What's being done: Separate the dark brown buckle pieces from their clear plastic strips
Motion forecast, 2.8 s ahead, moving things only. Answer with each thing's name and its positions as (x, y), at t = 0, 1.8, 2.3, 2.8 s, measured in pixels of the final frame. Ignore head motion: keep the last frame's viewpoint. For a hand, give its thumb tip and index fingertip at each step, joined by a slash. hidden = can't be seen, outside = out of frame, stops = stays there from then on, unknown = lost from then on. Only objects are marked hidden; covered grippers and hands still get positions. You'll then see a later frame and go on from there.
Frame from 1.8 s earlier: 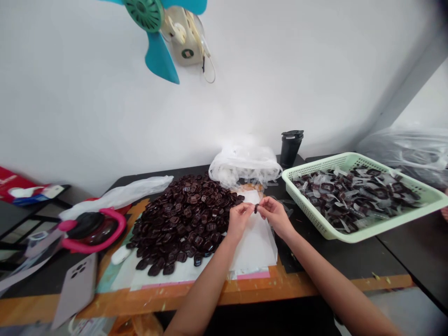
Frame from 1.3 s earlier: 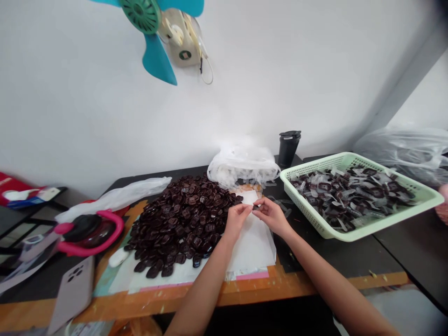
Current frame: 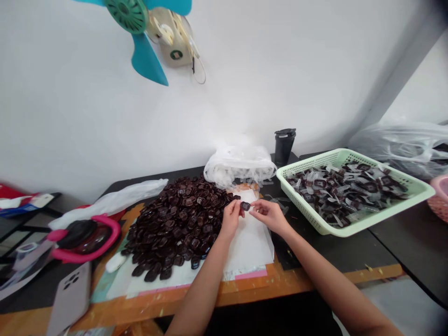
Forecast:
left hand: (242, 201)/(243, 210) (247, 203)/(241, 199) (246, 203)/(241, 200) (250, 204)/(245, 201)

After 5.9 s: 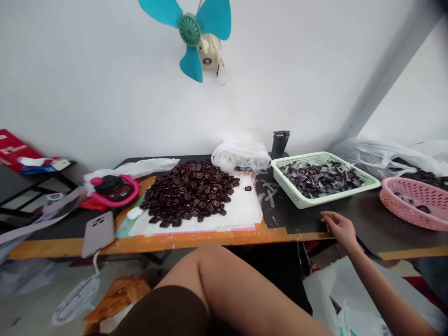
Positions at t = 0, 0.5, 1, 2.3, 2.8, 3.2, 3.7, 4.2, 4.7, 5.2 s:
clear plastic strip: hidden hidden hidden (256, 181) (248, 178) (246, 185) (248, 183) (250, 178) (248, 181) (247, 182)
right hand: (323, 217)/(321, 215) (324, 218)/(321, 215) (282, 212)/(279, 210) (257, 180)/(257, 181) (251, 180)/(249, 180) (248, 183)/(248, 185) (248, 183)/(248, 184) (250, 180)/(251, 184) (250, 182)/(250, 183) (249, 184)/(249, 184)

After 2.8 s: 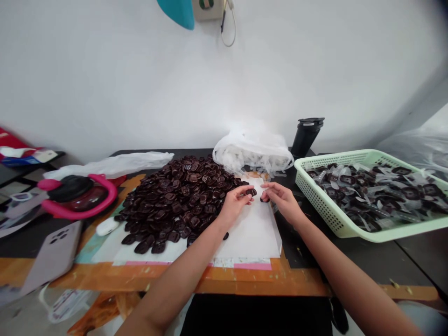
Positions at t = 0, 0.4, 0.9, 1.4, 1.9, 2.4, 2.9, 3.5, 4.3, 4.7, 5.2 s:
clear plastic strip: (262, 187) (258, 195) (262, 193) (265, 186) (262, 190) (261, 191) (262, 190) (261, 190) (259, 191) stops

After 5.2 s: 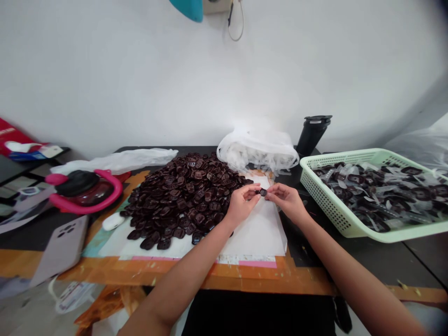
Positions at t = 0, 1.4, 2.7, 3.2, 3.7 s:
left hand: (261, 197)/(263, 191) (258, 191)/(257, 194) (257, 188)/(255, 190) (255, 187)/(256, 188) (254, 186)/(255, 188)

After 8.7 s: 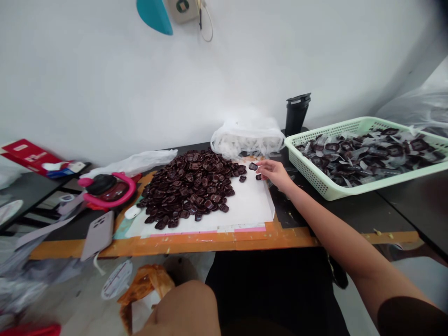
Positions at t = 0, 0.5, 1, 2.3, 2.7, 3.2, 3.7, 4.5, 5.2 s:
dark brown buckle piece: (253, 167) (252, 167) hidden (242, 167) (244, 171) (244, 173) (245, 180) (240, 179) (235, 179)
right hand: (258, 170)/(256, 166) (258, 170)/(256, 166) (257, 170)/(255, 166) (258, 166)/(255, 165) (255, 168)/(253, 170) (256, 169)/(252, 168) (300, 146)/(298, 147) (245, 179)/(240, 177) (244, 187)/(237, 183)

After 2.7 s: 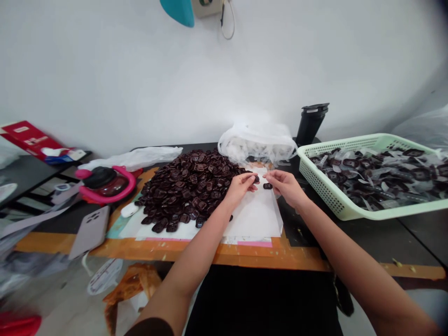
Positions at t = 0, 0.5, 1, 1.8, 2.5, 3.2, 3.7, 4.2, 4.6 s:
dark brown buckle piece: (255, 179) (254, 181) (254, 188) (249, 188) (245, 187) (245, 187) (245, 187) hidden hidden
dark brown buckle with clear strip: hidden hidden hidden (255, 196) (251, 204) (258, 193) (261, 184) (267, 176) (267, 174)
left hand: (256, 177)/(258, 175) (254, 181)/(257, 176) (255, 187)/(258, 184) (266, 198)/(268, 194) unknown
right hand: (267, 177)/(264, 178) (267, 178)/(262, 177) (317, 158)/(314, 159) (257, 189)/(251, 186) (254, 197)/(247, 192) (258, 200)/(253, 193) (259, 194)/(259, 188) (264, 184)/(265, 184) (268, 178)/(274, 188)

